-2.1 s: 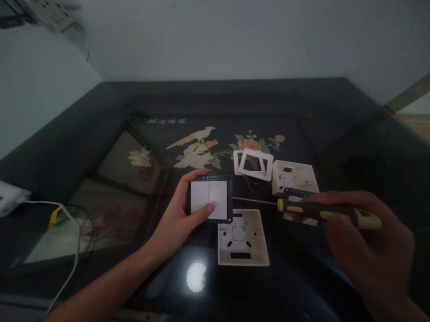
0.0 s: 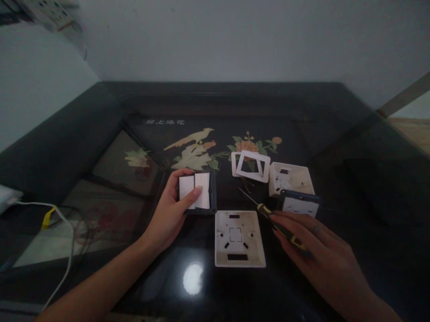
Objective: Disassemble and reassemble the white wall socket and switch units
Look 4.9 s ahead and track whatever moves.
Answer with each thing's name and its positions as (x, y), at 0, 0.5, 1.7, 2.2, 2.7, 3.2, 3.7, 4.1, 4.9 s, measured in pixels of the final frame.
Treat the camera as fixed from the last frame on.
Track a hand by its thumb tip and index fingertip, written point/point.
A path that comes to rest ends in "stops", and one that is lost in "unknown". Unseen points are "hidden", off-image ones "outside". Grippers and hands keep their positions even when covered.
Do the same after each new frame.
dark grey switch module: (198, 194) (202, 200) (200, 189) (220, 205) (236, 238) (236, 238) (237, 240) (241, 235) (239, 234)
yellow and black screwdriver: (275, 220) (271, 231) (276, 238) (276, 238) (276, 238) (276, 238) (283, 228) (233, 233) (191, 206)
white rocker cover: (202, 191) (210, 201) (223, 185) stops
white rocker cover: (187, 189) (190, 193) (193, 187) (211, 202) (226, 228) (226, 231) (227, 230) (229, 231) (233, 231)
left hand: (205, 186)/(192, 174) (208, 198)/(195, 180) (200, 191)/(188, 166) (218, 210)/(208, 174) (221, 216)/(230, 204) (221, 222)/(231, 210) (221, 221)/(231, 208) (230, 243)/(236, 244) (183, 210)/(189, 203)
right hand: (281, 232)/(270, 220) (280, 238)/(273, 229) (226, 193)/(227, 187) (228, 225)/(220, 188) (240, 255)/(242, 222) (252, 259)/(258, 223) (292, 243)/(279, 225) (238, 247)/(229, 240) (237, 257)/(235, 216)

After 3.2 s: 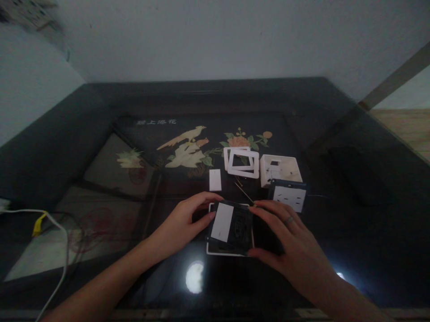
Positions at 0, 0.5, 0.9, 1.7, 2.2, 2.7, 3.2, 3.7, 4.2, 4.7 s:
dark grey switch module: (230, 227) (231, 228) (232, 220) (233, 224) (240, 223) stops
yellow and black screwdriver: (257, 207) (274, 214) (225, 221) (185, 200) (173, 209) (176, 214) (180, 212) (183, 212) (180, 193) (181, 193)
white rocker cover: (222, 223) (222, 222) (224, 222) (228, 223) (233, 223) (232, 223) (233, 222) (235, 185) stops
left hand: (215, 213)/(225, 202) (215, 212)/(225, 200) (222, 229)/(228, 230) (177, 204)/(184, 198) (166, 209)/(171, 205) (165, 219)/(178, 209) (175, 214)/(180, 210) (179, 213)/(184, 210) (182, 199)/(176, 198) (224, 190)/(228, 180)
right hand: (246, 246)/(250, 212) (282, 227)/(269, 211) (230, 232)/(220, 225) (233, 246)/(228, 207) (238, 241)/(232, 205) (238, 241)/(231, 203) (238, 240)/(231, 202) (238, 242)/(230, 201) (237, 247)/(228, 207) (243, 247)/(233, 210)

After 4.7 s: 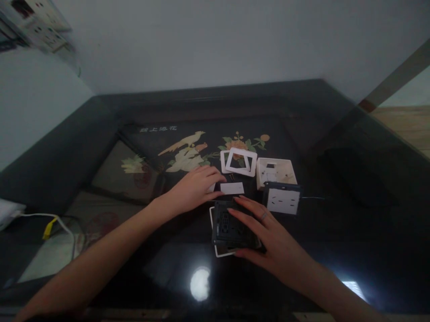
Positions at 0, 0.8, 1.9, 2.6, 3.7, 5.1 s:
dark grey switch module: (234, 224) (234, 225) (233, 224) (231, 225) (248, 217) (232, 225)
white rocker cover: (232, 188) (201, 161) stops
left hand: (220, 193)/(224, 183) (199, 166)/(200, 158) (224, 254)/(226, 199) (224, 250)/(225, 201) (221, 252)/(220, 195) (220, 251)/(220, 202)
right hand: (238, 248)/(227, 212) (238, 246)/(228, 214) (249, 240)/(240, 213) (241, 246)/(232, 213) (255, 239)/(254, 210) (252, 246)/(243, 213)

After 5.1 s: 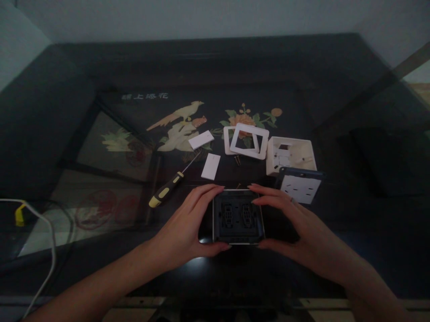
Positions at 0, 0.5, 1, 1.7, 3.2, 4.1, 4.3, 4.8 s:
dark grey switch module: (238, 216) (236, 216) (234, 218) (233, 224) (230, 210) stops
white square mounting box: (238, 218) (236, 218) (235, 220) (235, 228) (231, 212) stops
small metal screw: (239, 186) (239, 186) (239, 186) hidden (267, 201) (259, 199) (258, 203) (254, 206)
left hand: (223, 242)/(224, 190) (223, 241)/(221, 191) (222, 240)/(224, 192) (223, 253)/(226, 195) (220, 235)/(221, 182) (224, 233)/(228, 188) stops
right hand: (260, 238)/(252, 204) (257, 238)/(253, 202) (257, 243)/(250, 206) (238, 181)/(234, 184) (271, 206)/(268, 205) (266, 201)/(260, 202) (264, 203)/(257, 201) (260, 206)/(256, 209)

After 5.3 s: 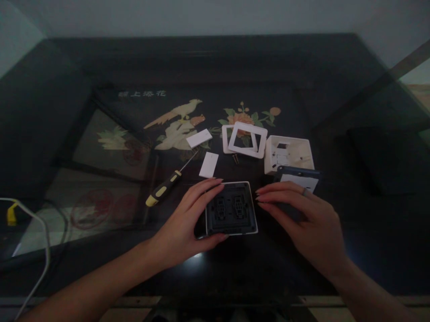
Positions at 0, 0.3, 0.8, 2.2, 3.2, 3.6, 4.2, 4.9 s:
small metal screw: (256, 200) (255, 202) (247, 203) (245, 208) (245, 210) (246, 207) (245, 208) hidden
right hand: (264, 201)/(259, 202) (262, 201)/(255, 198) (260, 203)/(249, 208) (250, 203)/(248, 208) (250, 207)/(248, 207) (254, 205)/(249, 208) (252, 203)/(246, 205) (240, 231)/(231, 195)

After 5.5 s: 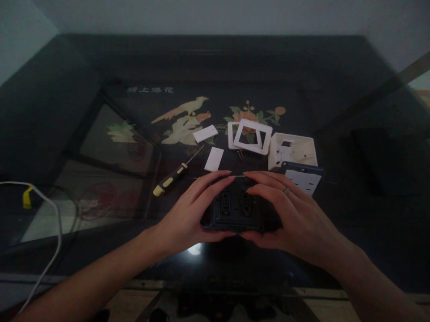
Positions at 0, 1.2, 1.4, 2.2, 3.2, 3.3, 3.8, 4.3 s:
small metal screw: hidden (255, 201) (259, 200) (257, 190) (254, 193) (253, 193) (250, 195) (248, 197)
left hand: (232, 232)/(235, 179) (231, 225)/(233, 178) stops
right hand: (241, 226)/(244, 195) (259, 198)/(255, 199) (261, 197)/(258, 198) (258, 193)/(254, 191) (260, 193)/(252, 193) (259, 194)/(251, 193) (258, 194)/(251, 197) (257, 196)/(249, 196)

